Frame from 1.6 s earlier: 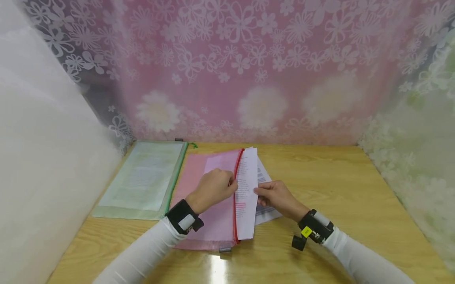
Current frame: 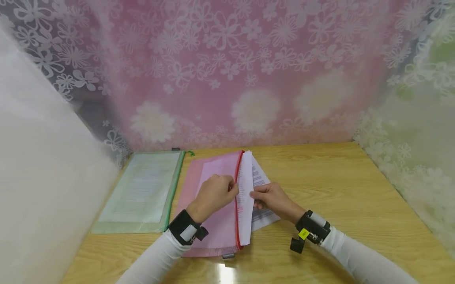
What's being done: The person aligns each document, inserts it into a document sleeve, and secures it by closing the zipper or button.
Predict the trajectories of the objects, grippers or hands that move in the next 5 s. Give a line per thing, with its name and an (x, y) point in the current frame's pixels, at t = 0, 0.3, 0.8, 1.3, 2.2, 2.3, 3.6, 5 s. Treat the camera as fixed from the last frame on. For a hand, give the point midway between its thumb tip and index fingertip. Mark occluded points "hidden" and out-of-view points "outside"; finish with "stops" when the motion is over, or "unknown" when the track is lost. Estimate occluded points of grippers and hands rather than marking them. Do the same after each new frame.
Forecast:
white document with pink highlighted text: (224, 200) (221, 200) (219, 201) (217, 202) (216, 205) (216, 205) (215, 205) (214, 209)
right hand: (252, 195) (250, 196) (247, 196) (244, 196) (241, 198) (241, 198) (242, 199) (270, 195)

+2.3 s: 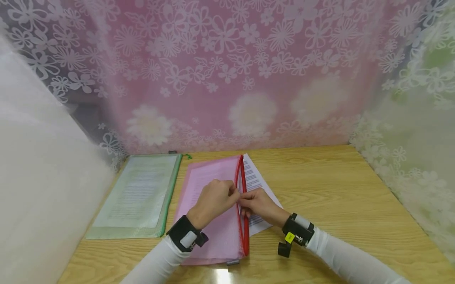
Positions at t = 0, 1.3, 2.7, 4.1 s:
right hand: (239, 201) (240, 203) (268, 198) (253, 163)

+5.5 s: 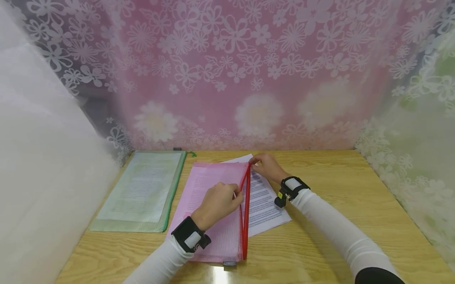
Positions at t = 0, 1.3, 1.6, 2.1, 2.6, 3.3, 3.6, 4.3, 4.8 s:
left hand: (242, 196) (237, 181) (240, 172) (244, 158) (240, 162) (243, 168) (241, 166) (236, 166) (235, 165)
right hand: (253, 164) (253, 165) (252, 164) (251, 164) (249, 162) (247, 161) (247, 162) (268, 162) (275, 177)

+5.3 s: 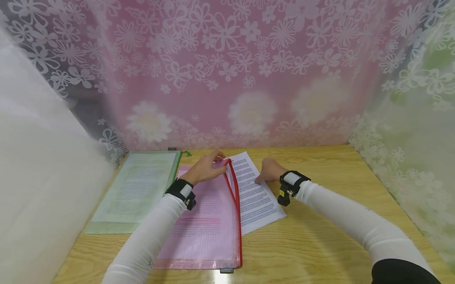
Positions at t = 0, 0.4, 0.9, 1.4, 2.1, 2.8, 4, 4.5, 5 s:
white document with dense black text: (244, 194) (243, 194) (243, 193) (243, 195) (249, 191) (280, 182) (305, 178) (283, 188) (268, 190)
left hand: (229, 163) (229, 164) (231, 169) (229, 178) (225, 179) (217, 167) (204, 162) (214, 163) (215, 164)
right hand: (263, 179) (261, 181) (262, 180) (265, 181) (275, 178) (304, 172) (335, 167) (308, 172) (292, 173)

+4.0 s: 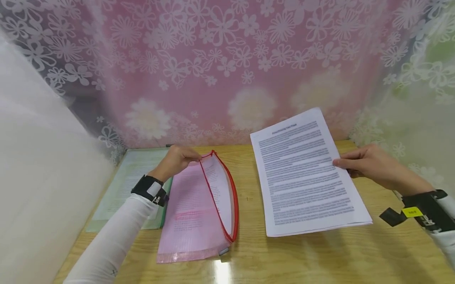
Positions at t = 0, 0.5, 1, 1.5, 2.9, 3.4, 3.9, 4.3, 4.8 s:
white document with dense black text: (305, 174) (282, 185) (267, 187) (259, 183) (249, 194) (242, 195) (238, 195) (233, 197) (228, 200)
left hand: (203, 159) (213, 160) (214, 161) (216, 163) (221, 162) stops
right hand: (335, 164) (308, 169) (292, 170) (285, 164) (278, 184) (272, 185) (269, 186) (264, 188) (259, 192)

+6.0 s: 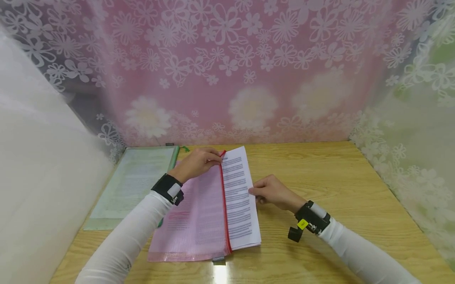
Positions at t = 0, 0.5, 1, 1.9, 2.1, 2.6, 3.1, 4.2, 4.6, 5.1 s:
white document with dense black text: (221, 200) (216, 203) (209, 203) (201, 204) (199, 205) (195, 205) stops
right hand: (251, 192) (248, 197) (239, 196) (232, 198) (230, 198) (228, 201) (226, 201) (228, 205) (232, 204) (248, 194)

